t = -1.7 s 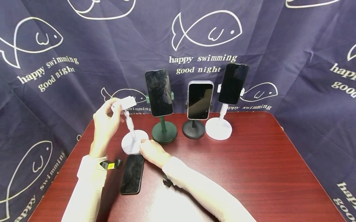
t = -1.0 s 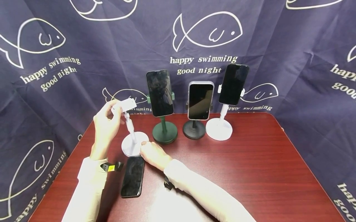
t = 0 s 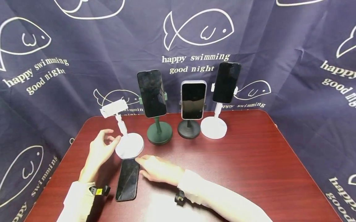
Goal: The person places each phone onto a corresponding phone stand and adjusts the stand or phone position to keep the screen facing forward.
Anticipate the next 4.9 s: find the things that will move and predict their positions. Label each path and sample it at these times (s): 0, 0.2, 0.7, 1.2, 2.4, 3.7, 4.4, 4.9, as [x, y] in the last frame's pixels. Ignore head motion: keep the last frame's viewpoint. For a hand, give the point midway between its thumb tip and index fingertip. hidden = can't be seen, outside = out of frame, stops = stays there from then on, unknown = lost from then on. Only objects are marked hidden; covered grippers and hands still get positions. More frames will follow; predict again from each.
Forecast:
black smartphone: [128, 179] [128, 179] [128, 179] [128, 179] [127, 179] [127, 180] [128, 165] [124, 150]
left hand: [118, 134] [121, 143] [128, 155] [130, 161] [128, 159] [127, 163] [129, 150] [116, 133]
right hand: [142, 168] [142, 176] [138, 189] [138, 192] [137, 190] [137, 193] [138, 182] [140, 167]

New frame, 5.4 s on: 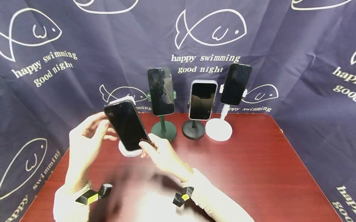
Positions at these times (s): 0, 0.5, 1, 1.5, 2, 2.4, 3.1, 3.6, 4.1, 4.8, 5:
black smartphone: [127, 125] [128, 101] [123, 102] [121, 103] [118, 102] [117, 104] [113, 109] stops
white phone stand: [129, 131] [129, 131] [129, 131] [129, 131] [125, 128] [124, 131] [122, 136] stops
left hand: [111, 119] [107, 117] [111, 111] [113, 107] [117, 104] [115, 106] [110, 111] stops
right hand: [144, 148] [139, 126] [135, 123] [133, 123] [131, 122] [128, 125] [130, 116] [129, 114] [128, 114] [131, 115] [131, 115]

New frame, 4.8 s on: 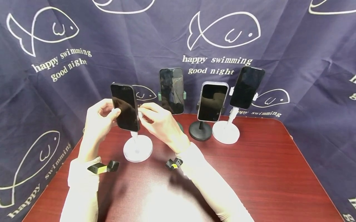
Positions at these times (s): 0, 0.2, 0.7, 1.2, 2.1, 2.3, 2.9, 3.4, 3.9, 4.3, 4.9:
right hand: [142, 113] [142, 113] [143, 114] [144, 112] [141, 113] [141, 113] [140, 117] [139, 130] [141, 126] [143, 125] unknown

